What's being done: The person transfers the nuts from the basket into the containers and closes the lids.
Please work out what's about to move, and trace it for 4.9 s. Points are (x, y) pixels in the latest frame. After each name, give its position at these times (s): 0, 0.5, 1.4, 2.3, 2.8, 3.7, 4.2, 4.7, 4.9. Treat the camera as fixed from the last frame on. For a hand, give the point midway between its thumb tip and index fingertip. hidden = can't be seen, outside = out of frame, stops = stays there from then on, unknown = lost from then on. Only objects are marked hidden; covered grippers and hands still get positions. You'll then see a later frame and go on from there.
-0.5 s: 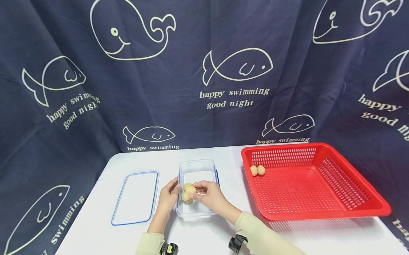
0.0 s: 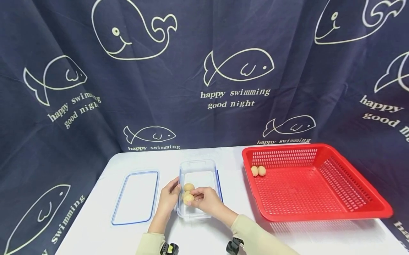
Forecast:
light brown walnut: (189, 200) (187, 206) stops
right hand: (193, 201) (192, 205) (190, 202) (195, 177) (212, 155) (252, 141) (260, 145) (265, 156) (265, 161)

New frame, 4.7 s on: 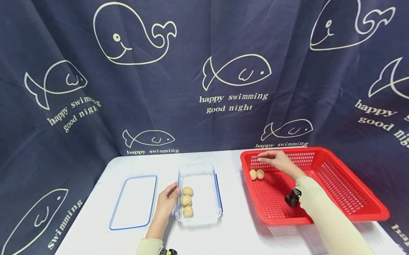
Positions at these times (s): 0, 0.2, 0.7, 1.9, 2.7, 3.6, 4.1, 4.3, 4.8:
light brown walnut: (260, 174) (260, 174) (260, 175) (261, 174) (262, 164) (254, 145) (237, 139) (228, 138) (209, 141)
right hand: (263, 159) (263, 164) (264, 174) (265, 175) (265, 164) (259, 145) (241, 140) (233, 139) (213, 141)

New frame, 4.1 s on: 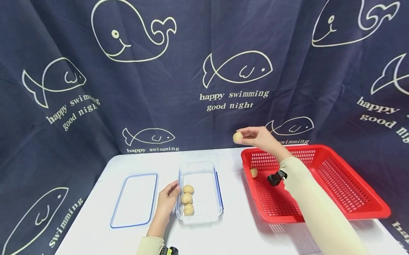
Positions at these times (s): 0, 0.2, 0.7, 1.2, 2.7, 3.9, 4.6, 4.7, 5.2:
light brown walnut: (238, 137) (229, 137) (209, 139) (194, 146) (185, 168) (187, 182) stops
right hand: (242, 138) (233, 137) (214, 139) (198, 147) (188, 169) (192, 167) (202, 154) (204, 152) (222, 145)

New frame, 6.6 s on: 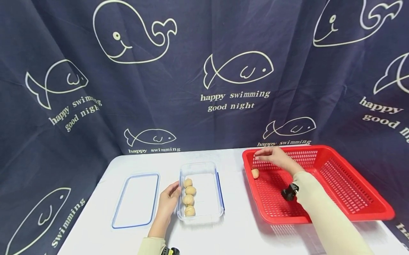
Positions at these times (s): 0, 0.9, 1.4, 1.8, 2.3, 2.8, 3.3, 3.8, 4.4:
light brown walnut: (255, 174) (256, 175) (256, 176) (256, 173) (257, 162) (257, 152) (251, 148) (235, 147) (213, 153)
right hand: (260, 158) (259, 176) (260, 178) (260, 176) (261, 164) (262, 153) (256, 148) (240, 149) (217, 155)

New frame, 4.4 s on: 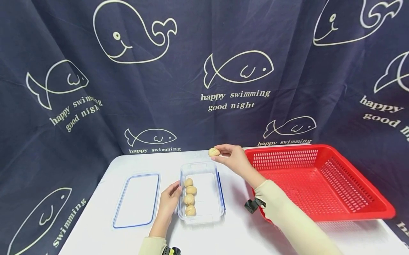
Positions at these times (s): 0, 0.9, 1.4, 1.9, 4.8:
light brown walnut: (213, 152) (193, 173) (196, 178) (197, 181) (199, 184)
right hand: (217, 154) (195, 173) (199, 179) (200, 182) (154, 209)

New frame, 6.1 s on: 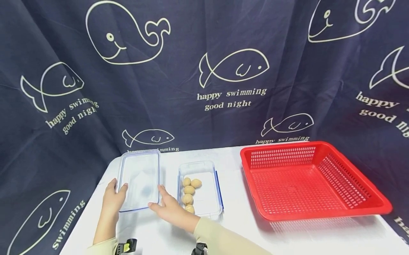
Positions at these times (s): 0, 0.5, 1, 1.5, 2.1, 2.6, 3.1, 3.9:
clear plastic lid with blue rim: (139, 181) (156, 169) (175, 158) (183, 152) (187, 158) (189, 174) (192, 183) (198, 187)
left hand: (121, 183) (138, 173) (159, 167) (163, 161) (162, 162) (172, 168) (174, 173) (182, 179)
right hand: (157, 195) (178, 179) (200, 166) (211, 159) (219, 160) (216, 160) (215, 168) (217, 175)

